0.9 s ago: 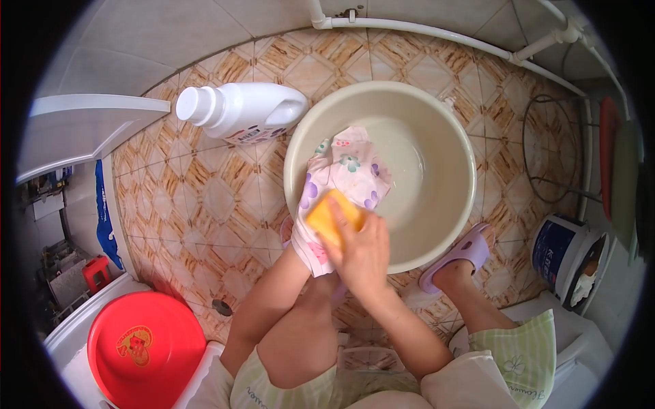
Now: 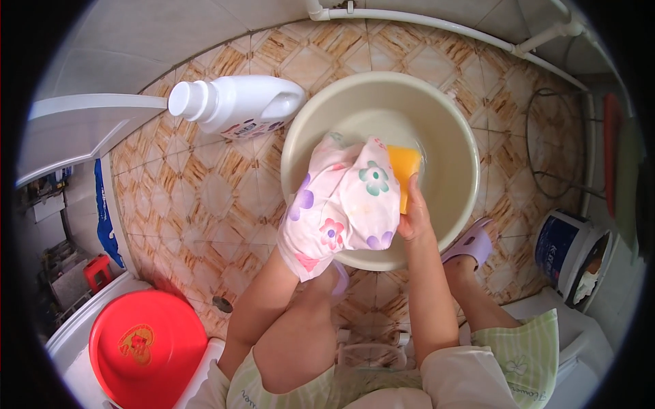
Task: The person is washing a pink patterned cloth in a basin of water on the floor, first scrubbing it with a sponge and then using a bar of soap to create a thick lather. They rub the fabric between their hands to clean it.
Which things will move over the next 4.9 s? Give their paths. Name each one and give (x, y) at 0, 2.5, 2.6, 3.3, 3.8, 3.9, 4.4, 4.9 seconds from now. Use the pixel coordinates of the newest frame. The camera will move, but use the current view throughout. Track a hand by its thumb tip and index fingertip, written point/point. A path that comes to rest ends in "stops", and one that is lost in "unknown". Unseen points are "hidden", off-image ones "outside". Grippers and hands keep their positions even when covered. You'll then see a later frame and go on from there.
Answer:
pink floral cloth: (340, 202) (317, 206) (316, 207) (335, 186) (322, 210) (338, 185) (312, 203) (317, 206)
yellow soap bar: (403, 176) (343, 202) (342, 203) (309, 225) (367, 184) (325, 218) (336, 207) (355, 195)
left hand: (368, 211)/(374, 188) (359, 180)/(366, 162) (354, 179)/(362, 163) (333, 183)/(355, 165) (350, 186)/(368, 172) (328, 177)/(355, 166) (324, 170)/(354, 160) (347, 179)/(362, 165)
right hand: (405, 173)/(385, 168) (358, 207)/(365, 164) (355, 208)/(361, 164) (312, 231)/(308, 193) (345, 205)/(359, 170) (323, 222)/(332, 185) (321, 222)/(337, 180) (334, 209)/(354, 171)

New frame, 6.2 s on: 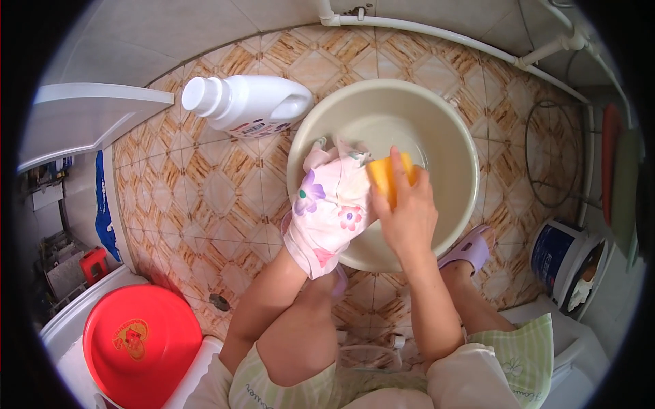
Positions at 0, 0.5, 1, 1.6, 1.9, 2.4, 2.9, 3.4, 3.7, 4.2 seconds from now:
pink floral cloth: (327, 207) (325, 206) (321, 203) (326, 206) (321, 205) (316, 202) (320, 209) (337, 190) (345, 188) (314, 210)
yellow soap bar: (391, 178) (379, 183) (380, 188) (381, 184) (366, 192) (350, 204) (358, 180) (308, 225) (315, 221) (344, 197)
left hand: (379, 188)/(377, 168) (362, 178)/(367, 163) (366, 183)/(369, 165) (369, 187)/(374, 165) (365, 189)/(369, 167) (361, 183)/(370, 161) (360, 174)/(381, 170) (323, 172)/(361, 165) (332, 178)/(362, 169) (336, 173)/(357, 167)
right hand: (379, 191)/(398, 152) (366, 200)/(386, 159) (368, 203)/(388, 167) (362, 205)/(383, 165) (357, 207)/(376, 169) (342, 217)/(356, 179) (343, 199)/(357, 163) (305, 243)/(299, 210) (317, 232)/(316, 197) (338, 212)/(344, 176)

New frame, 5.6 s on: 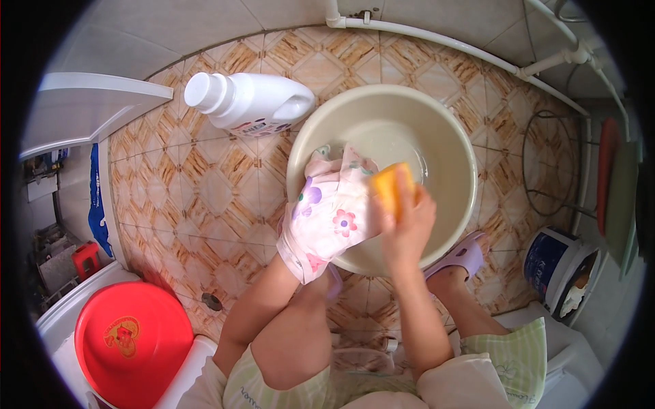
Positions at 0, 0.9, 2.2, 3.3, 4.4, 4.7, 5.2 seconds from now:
pink floral cloth: (329, 212) (306, 205) (328, 214) (324, 204) (359, 177) (364, 175) (328, 211)
yellow soap bar: (392, 187) (326, 209) (404, 172) (378, 198) (331, 202) (327, 200) (409, 160)
left hand: (355, 196)/(370, 180) (334, 173)/(368, 169) (338, 178)/(365, 173) (371, 195)/(369, 154) (356, 174)/(377, 157) (358, 183)/(375, 165) (363, 185)/(373, 154)
right hand: (376, 202)/(397, 171) (335, 227)/(344, 194) (392, 186)/(408, 157) (373, 217)/(395, 184) (326, 225)/(327, 189) (327, 221)/(322, 188) (387, 173)/(408, 144)

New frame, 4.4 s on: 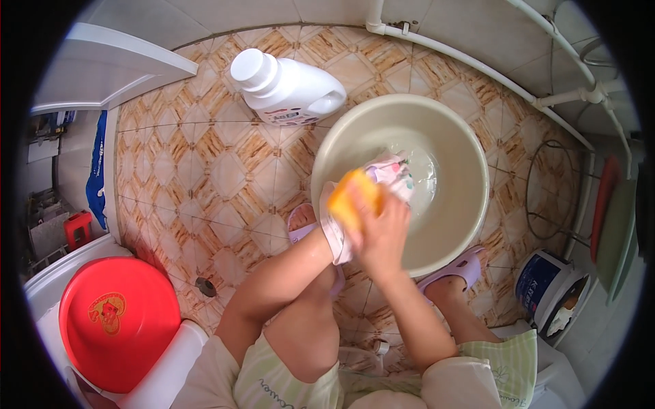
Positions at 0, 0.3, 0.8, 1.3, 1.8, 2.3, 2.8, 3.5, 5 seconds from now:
pink floral cloth: (381, 179) (385, 178) (355, 207) (378, 206) (387, 202) (398, 201) (373, 202) (399, 211) (372, 220)
yellow soap bar: (354, 199) (351, 197) (430, 169) (471, 143) hidden hidden hidden hidden hidden
left hand: (379, 175)/(400, 162) (379, 185)/(395, 170) (393, 187)/(403, 159) (402, 197)/(411, 172) (401, 163)/(418, 163) (406, 179)/(418, 164) (403, 206)/(409, 178) (373, 178)/(393, 197) (373, 195)/(390, 202)
right hand: (345, 221)/(354, 186) (347, 217)/(350, 185) (407, 179)/(431, 155) (493, 130)/(467, 123) unknown

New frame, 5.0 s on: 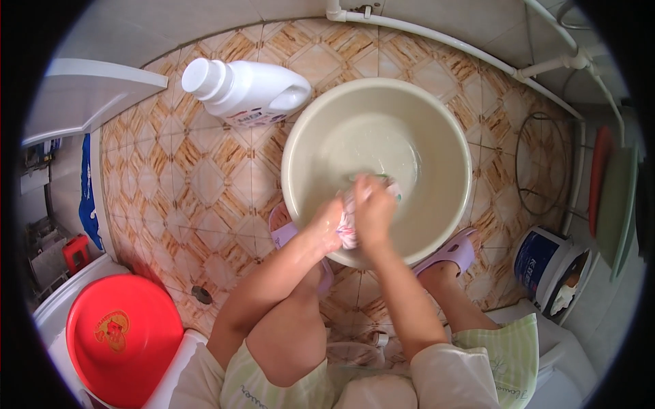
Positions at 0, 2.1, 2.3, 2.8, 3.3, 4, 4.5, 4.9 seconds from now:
pink floral cloth: (350, 213) (357, 201) (358, 189) (374, 192) (351, 209) (353, 201) (360, 186) (346, 189)
left hand: (349, 186)/(368, 192) (344, 174)/(366, 183) (327, 154)/(354, 167) (339, 191)/(344, 177) (356, 178)/(368, 181) (336, 178)/(362, 186) (337, 180)/(345, 175) (351, 179)/(367, 178)
right hand: (361, 178)/(363, 190) (368, 163)/(373, 172) (384, 167)/(383, 164) (420, 168)/(405, 160) (343, 174)/(354, 188) (366, 160)/(364, 170) (381, 183)/(376, 174) (326, 188)/(345, 192)

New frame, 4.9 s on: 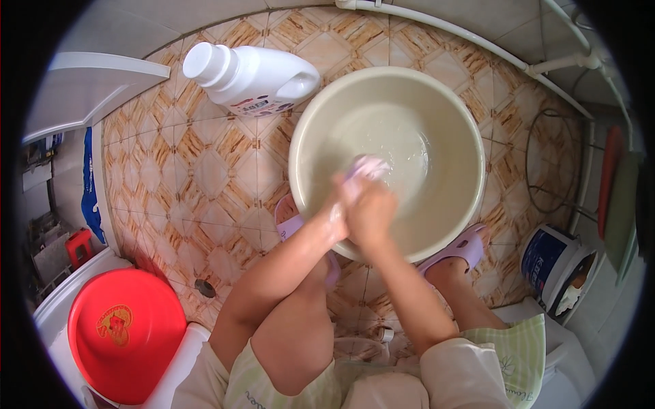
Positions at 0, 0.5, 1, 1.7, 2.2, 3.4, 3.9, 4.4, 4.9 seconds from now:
pink floral cloth: (360, 181) (361, 202) (367, 206) (353, 188) (364, 182) (355, 189) (361, 179) (364, 203) (359, 199)
right hand: (340, 179)/(359, 184) (354, 171)/(365, 192) (362, 174)/(369, 186) (338, 195)/(351, 200) (349, 184)/(360, 195) (331, 188)/(351, 202) (339, 183)/(352, 196) (354, 178)/(364, 192) (349, 175)/(363, 190)

